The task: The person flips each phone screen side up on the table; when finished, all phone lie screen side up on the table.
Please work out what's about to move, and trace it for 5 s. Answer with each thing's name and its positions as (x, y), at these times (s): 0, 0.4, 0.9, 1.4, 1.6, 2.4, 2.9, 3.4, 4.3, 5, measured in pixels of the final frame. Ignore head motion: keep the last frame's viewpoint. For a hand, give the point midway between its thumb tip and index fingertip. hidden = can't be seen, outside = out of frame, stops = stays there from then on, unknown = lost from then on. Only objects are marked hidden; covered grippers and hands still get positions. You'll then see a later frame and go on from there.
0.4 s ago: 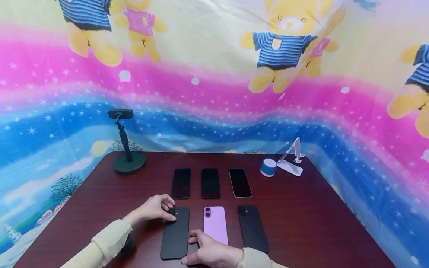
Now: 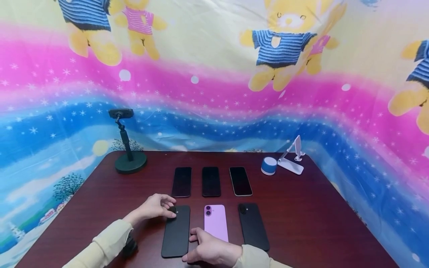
right hand: (184, 246) (184, 245) (183, 245) (179, 242) (178, 240) (170, 244) (171, 245) (173, 246) (175, 226) (177, 224)

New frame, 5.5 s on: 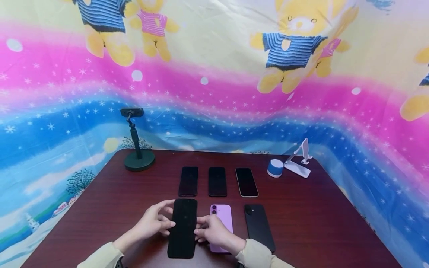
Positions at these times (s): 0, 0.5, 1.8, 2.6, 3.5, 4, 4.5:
left hand: (174, 211) (173, 212) (172, 217) (172, 218) (172, 217) (191, 208) (209, 208)
right hand: (189, 228) (189, 228) (191, 229) (190, 228) (191, 229) (206, 222) (227, 227)

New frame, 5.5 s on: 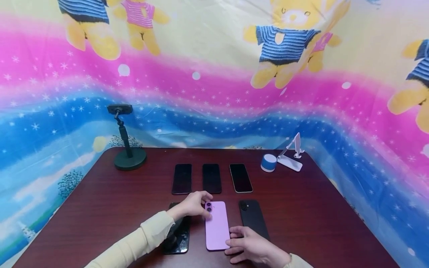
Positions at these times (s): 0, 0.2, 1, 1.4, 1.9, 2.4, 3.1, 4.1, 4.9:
left hand: (209, 208) (209, 206) (206, 201) (207, 200) (210, 200) (214, 202) (218, 207) (220, 205) (209, 206)
right hand: (225, 236) (224, 236) (220, 237) (217, 239) (215, 240) (217, 242) (217, 242) (218, 219) (222, 218)

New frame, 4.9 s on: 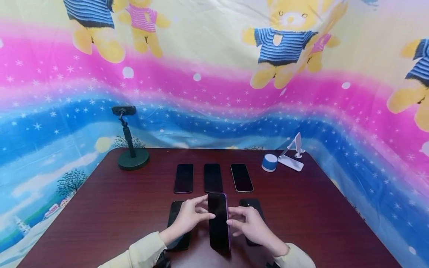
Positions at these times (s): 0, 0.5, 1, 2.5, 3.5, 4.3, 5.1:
left hand: (210, 204) (205, 207) (204, 209) (203, 215) (202, 215) (212, 208) (242, 202)
right hand: (222, 215) (222, 214) (219, 215) (221, 220) (220, 219) (230, 221) (263, 227)

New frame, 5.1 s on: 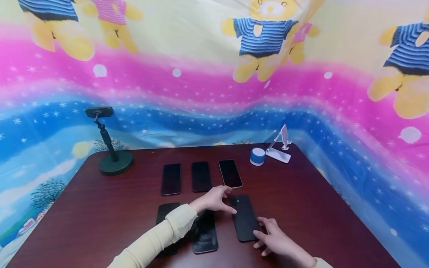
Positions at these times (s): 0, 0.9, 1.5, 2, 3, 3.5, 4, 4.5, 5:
left hand: (230, 200) (231, 197) (230, 201) (229, 199) (239, 195) (243, 196) (242, 197) (242, 196) (238, 197)
right hand: (252, 224) (254, 226) (249, 227) (244, 229) (239, 230) (238, 231) (239, 220) (240, 208) (240, 211)

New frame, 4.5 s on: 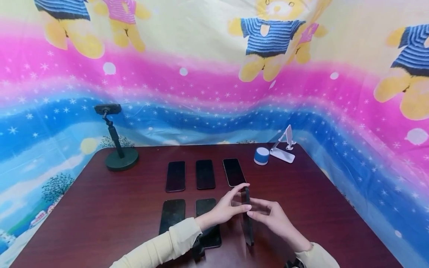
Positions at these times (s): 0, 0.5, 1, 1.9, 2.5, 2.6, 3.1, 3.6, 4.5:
left hand: (247, 194) (242, 195) (237, 195) (233, 199) (232, 201) stops
right hand: (244, 205) (244, 208) (248, 208) (253, 210) stops

